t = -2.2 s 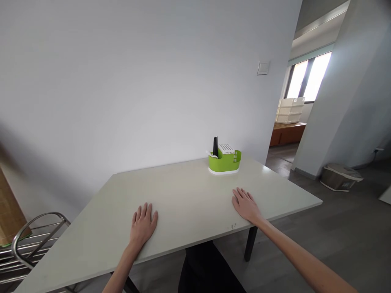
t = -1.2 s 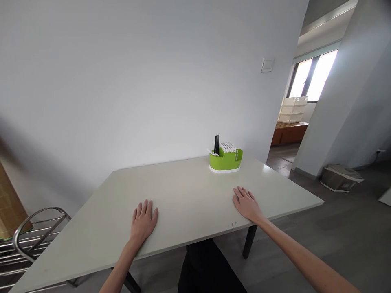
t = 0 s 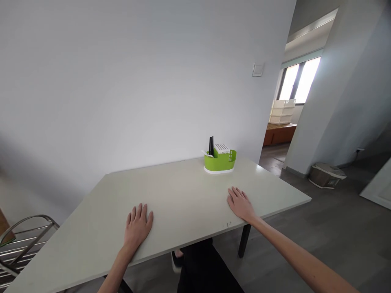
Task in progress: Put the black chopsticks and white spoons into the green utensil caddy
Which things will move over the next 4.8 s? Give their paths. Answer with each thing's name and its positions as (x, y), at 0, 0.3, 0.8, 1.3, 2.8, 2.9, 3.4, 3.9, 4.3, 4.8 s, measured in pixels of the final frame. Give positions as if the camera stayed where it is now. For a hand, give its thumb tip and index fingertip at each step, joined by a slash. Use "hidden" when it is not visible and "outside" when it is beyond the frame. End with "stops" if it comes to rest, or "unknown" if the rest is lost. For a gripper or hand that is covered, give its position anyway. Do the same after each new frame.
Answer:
left hand: (150, 215)/(145, 206) (150, 216)/(145, 206) (150, 215)/(145, 206) (150, 215)/(145, 206) (150, 218)/(146, 208) (150, 219)/(145, 209) (153, 223)/(148, 210) (177, 215)/(170, 203) (179, 215)/(173, 202) (200, 154)/(197, 148)

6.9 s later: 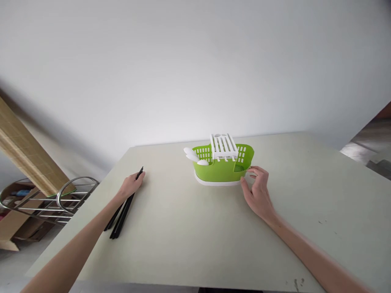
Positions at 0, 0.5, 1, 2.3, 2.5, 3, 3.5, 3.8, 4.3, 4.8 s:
bunch of black chopsticks: (125, 205) (127, 214) stops
bunch of white spoons: (195, 157) (195, 157) (195, 157) (207, 149) (206, 148) (189, 128) (153, 177) (151, 191) (152, 200) (154, 202)
left hand: (148, 173)/(140, 181) (150, 177)/(149, 173) (163, 171)/(160, 161) (207, 146)/(199, 155) (207, 145)/(198, 154) (183, 109)/(181, 124) (158, 159)/(151, 172) (162, 176)/(150, 181) (169, 180)/(155, 183) (165, 179)/(159, 185)

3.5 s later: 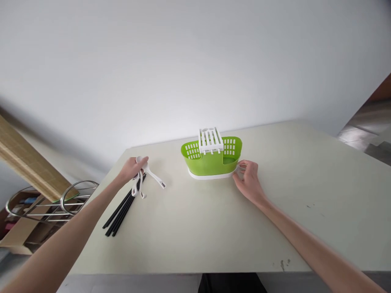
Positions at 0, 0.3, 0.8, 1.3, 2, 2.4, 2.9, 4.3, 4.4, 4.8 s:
green utensil caddy: (211, 157) (211, 157) (211, 157) (211, 157) (211, 157) (212, 158) (200, 160) (135, 162) stops
bunch of white spoons: (145, 177) (145, 190) (148, 199) (150, 200) (147, 191) stops
left hand: (150, 159)/(144, 171) (156, 175)/(144, 180) (163, 178)/(149, 182) (159, 177)/(153, 184) (180, 197)/(178, 182) (157, 204)/(164, 191) (180, 212)/(185, 198) (180, 212)/(184, 198) (182, 214)/(185, 198) (184, 233)/(185, 211)
right hand: (233, 173)/(239, 166) (232, 174)/(239, 166) (233, 175)/(239, 167) (233, 176)/(238, 168) (235, 174)/(241, 158) (235, 177)/(232, 160) (214, 175)/(217, 165) (196, 184)/(198, 172) (207, 189)/(208, 178) (232, 214)/(230, 196)

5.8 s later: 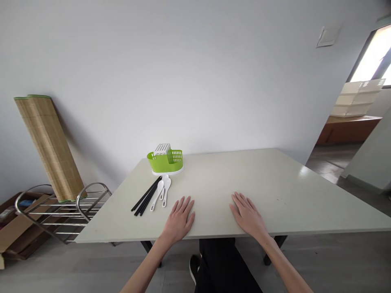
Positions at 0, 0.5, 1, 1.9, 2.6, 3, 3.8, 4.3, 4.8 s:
bunch of white spoons: (162, 190) (162, 190) (162, 190) (162, 190) (162, 190) (162, 190) (165, 185) (176, 186) (212, 186)

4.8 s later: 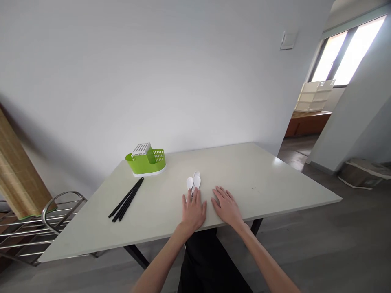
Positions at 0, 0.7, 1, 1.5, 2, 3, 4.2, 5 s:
green utensil caddy: (146, 162) (146, 162) (146, 162) (146, 162) (146, 162) (146, 162) (147, 160) (157, 159)
bunch of black chopsticks: (126, 199) (130, 199) (130, 199) (143, 198) (167, 198) (180, 197) stops
bunch of white spoons: (194, 185) (203, 188) (201, 187) (208, 185) (227, 183) (232, 184) stops
left hand: (205, 202)/(202, 188) (130, 207)/(126, 198) (128, 211)/(126, 198) (145, 213)/(143, 201) (171, 221)/(168, 202) (189, 215)/(187, 195) (149, 166)/(142, 152) (157, 163)/(157, 148)
right hand: (213, 199)/(213, 190) (215, 199)/(214, 188) (199, 201)/(195, 189) (203, 197)/(200, 191) (225, 196)/(219, 189) (231, 197)/(225, 190) (242, 185)/(246, 173) (240, 186)/(243, 174)

